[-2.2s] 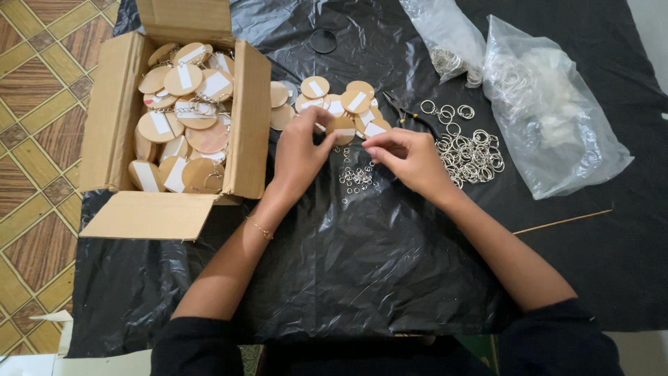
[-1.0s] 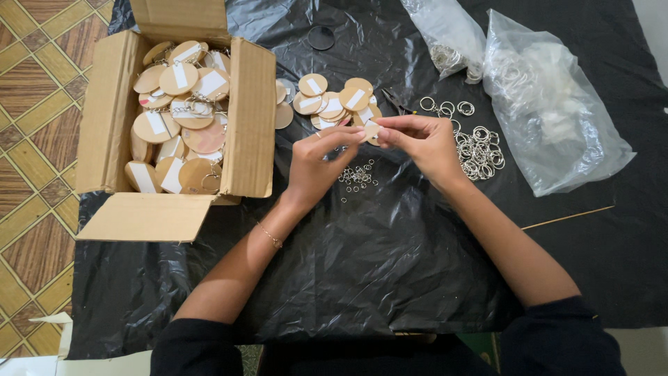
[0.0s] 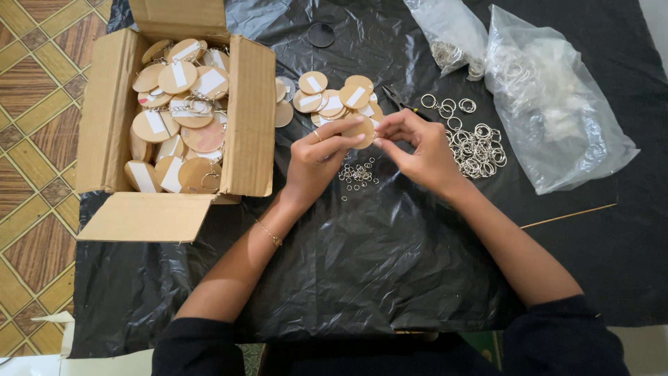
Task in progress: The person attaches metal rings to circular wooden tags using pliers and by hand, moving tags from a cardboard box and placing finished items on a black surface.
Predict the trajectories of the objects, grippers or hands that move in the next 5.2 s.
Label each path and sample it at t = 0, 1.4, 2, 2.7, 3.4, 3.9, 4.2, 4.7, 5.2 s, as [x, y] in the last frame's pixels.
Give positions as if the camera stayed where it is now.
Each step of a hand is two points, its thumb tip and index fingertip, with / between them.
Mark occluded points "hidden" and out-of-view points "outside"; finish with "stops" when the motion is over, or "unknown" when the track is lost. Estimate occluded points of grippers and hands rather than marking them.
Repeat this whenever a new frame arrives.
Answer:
black and yellow pliers: [402, 106] [402, 106] [402, 106] [402, 106] [402, 106] [402, 111] [409, 111] [424, 105] [386, 121]
small metal jump ring: [376, 131] [369, 133] [373, 136] [373, 141] [383, 156] [368, 138] [359, 128] [353, 123] [352, 121]
left hand: [351, 135]/[365, 142] [354, 135]/[362, 138] [364, 139]/[370, 140] [365, 145]/[369, 141] [374, 160]/[378, 156] [366, 142]/[363, 136] [358, 133]/[356, 128] [352, 129]/[351, 122] [349, 126]/[349, 119]
right hand: [376, 141]/[378, 125] [374, 139]/[375, 131] [377, 143]/[375, 131] [377, 150]/[386, 127] [392, 151]/[395, 132] [403, 137]/[418, 133] [412, 128]/[428, 136] [429, 89]/[412, 108] [393, 136]/[415, 140]

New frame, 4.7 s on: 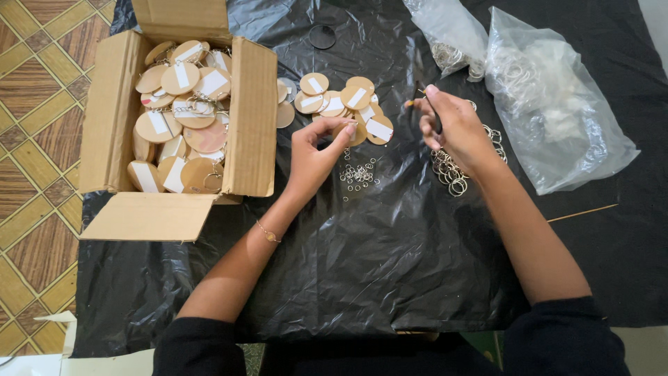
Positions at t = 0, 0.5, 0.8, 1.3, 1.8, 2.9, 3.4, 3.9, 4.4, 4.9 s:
round wooden tag: [352, 132] [352, 135] [352, 141] [351, 145] [350, 147] [335, 134] [339, 135] [339, 137] [344, 146] [341, 146]
black and yellow pliers: [426, 104] [388, 120] [388, 123] [389, 126] [391, 128] [393, 145] [373, 191] stops
metal key ring with chain: hidden hidden hidden hidden hidden hidden hidden [439, 159] [393, 142] [358, 130]
small metal jump ring: [355, 122] [354, 121] [356, 129] [357, 134] [359, 136] [343, 121] [346, 123] [346, 124] [354, 137] [350, 135]
left hand: [353, 129]/[353, 121] [351, 126]/[350, 119] [354, 130]/[355, 125] [357, 137]/[356, 133] [356, 139]/[355, 136] [343, 122]/[342, 120] [346, 126]/[343, 121] [348, 129]/[344, 123] [353, 142]/[348, 136] [349, 141]/[345, 135]
right hand: [430, 89]/[413, 108] [394, 135]/[417, 139] [395, 137]/[420, 141] [398, 136]/[425, 139] [400, 134]/[427, 138] [396, 159]/[420, 163] [377, 210]/[394, 203] [441, 154]/[444, 151] [394, 138]/[403, 129] [362, 129]/[373, 119]

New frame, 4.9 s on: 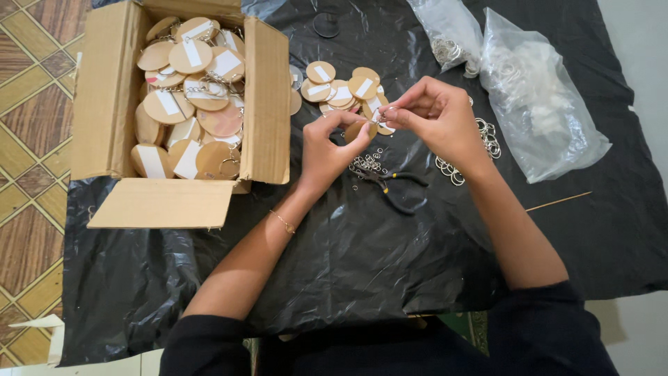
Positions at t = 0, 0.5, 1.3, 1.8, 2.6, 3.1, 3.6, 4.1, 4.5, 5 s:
round wooden tag: [360, 132] [360, 133] [354, 122] [353, 125] [371, 149] [367, 149] [366, 152] [365, 154] [383, 127] [300, 83]
black and yellow pliers: [382, 181] [382, 181] [382, 181] [390, 182] [414, 146] [411, 147] [410, 151] [408, 153] [448, 131] [429, 142]
metal key ring with chain: [381, 115] [377, 117] [358, 133] [356, 136] [367, 153] [363, 158] [361, 160] [360, 163] hidden hidden
small metal jump ring: [371, 121] [369, 121] [360, 110] [360, 113] [381, 136] [381, 140] [380, 146] [379, 148] hidden hidden
left hand: [368, 127]/[366, 121] [368, 127]/[366, 121] [358, 115]/[357, 109] [359, 115]/[358, 111] [378, 133]/[378, 134] [376, 139]/[377, 139] [378, 144]/[377, 145] [377, 145]/[376, 146] [391, 117]/[390, 112] [190, 9]/[185, 37]
right hand: [386, 115]/[396, 105] [378, 113]/[389, 104] [397, 211]/[407, 188] [404, 199]/[416, 194] [425, 167]/[430, 163] [424, 163]/[432, 163] [424, 167]/[433, 168] [422, 168]/[431, 169] [448, 156]/[456, 156] [438, 168]/[439, 169]

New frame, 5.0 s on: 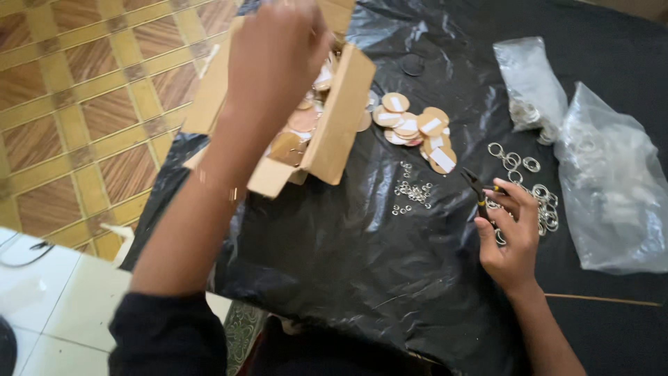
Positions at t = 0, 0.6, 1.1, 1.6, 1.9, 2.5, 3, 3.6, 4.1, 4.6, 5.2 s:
round wooden tag: [376, 107] [308, 46] [303, 54] [286, 58] [275, 60] stops
black and yellow pliers: [480, 190] [474, 191] [471, 194] [467, 196] [466, 196] [437, 220] [421, 238] stops
round wooden tag with white label: [443, 160] [443, 160] [443, 160] [443, 160] [443, 160] [443, 160] [446, 160] [426, 158] stops
left hand: [310, 30]/[299, 50] [319, 84]/[320, 60] [278, 79]/[312, 67] [309, 84]/[325, 73] [295, 116]/[304, 73] [383, 150]/[384, 138] [444, 171]/[452, 145] [429, 160]/[429, 141] [430, 161]/[431, 143] stops
right hand: [481, 216]/[483, 218] [478, 219]/[481, 223] [476, 219]/[478, 226] [473, 221]/[473, 226] [471, 220]/[473, 226] [448, 235]/[456, 238] [433, 249]/[452, 249] [444, 210]/[447, 202] [434, 209]/[434, 202] stops

